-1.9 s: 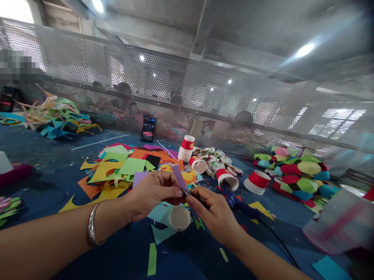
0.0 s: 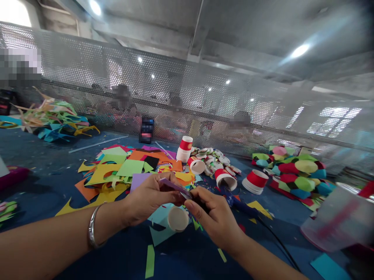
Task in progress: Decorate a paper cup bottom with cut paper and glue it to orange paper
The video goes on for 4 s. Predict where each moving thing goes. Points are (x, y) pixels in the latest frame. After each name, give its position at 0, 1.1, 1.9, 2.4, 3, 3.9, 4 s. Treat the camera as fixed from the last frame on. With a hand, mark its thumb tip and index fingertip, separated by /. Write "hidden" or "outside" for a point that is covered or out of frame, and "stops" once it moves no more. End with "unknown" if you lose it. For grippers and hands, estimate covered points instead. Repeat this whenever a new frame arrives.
purple paper strip: (174, 186) (172, 185) (172, 185) (173, 178) (172, 181) (167, 179) (170, 178)
red-handled scissors: (197, 201) (196, 199) (193, 193) (194, 197) (192, 200) (192, 209) (191, 212)
left hand: (187, 197)/(181, 192) (188, 197)/(185, 197) (188, 196)/(186, 197) (183, 184)/(181, 188) (184, 189)/(182, 191) (173, 176)/(174, 174) (174, 174)/(176, 172)
right hand: (186, 202)/(191, 209) (187, 200)/(192, 211) (189, 193)/(196, 210) (185, 196)/(192, 202) (188, 192)/(187, 199) (186, 222)/(188, 220) (183, 226)/(182, 224)

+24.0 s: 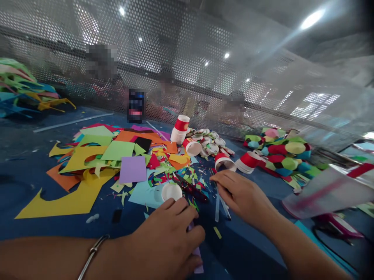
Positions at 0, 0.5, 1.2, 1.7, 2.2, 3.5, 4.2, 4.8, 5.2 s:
purple paper strip: (196, 247) (198, 244) (198, 244) (198, 243) (199, 202) (177, 170) (181, 177) stops
red-handled scissors: (193, 191) (193, 191) (197, 191) (199, 185) (202, 167) (196, 176) stops
left hand: (202, 263)/(197, 240) (201, 248)/(201, 240) (194, 233)/(193, 206) (191, 225)/(189, 210) (194, 193)/(187, 191) (189, 171)/(188, 171) (192, 176)/(189, 177) (193, 177)/(183, 178) (193, 177)/(182, 177)
right hand: (221, 185)/(210, 181) (212, 169)/(207, 165) (193, 193)/(194, 192) (200, 187)/(200, 187) (207, 177)/(211, 178) (201, 174)/(203, 188) (203, 176)/(206, 190) stops

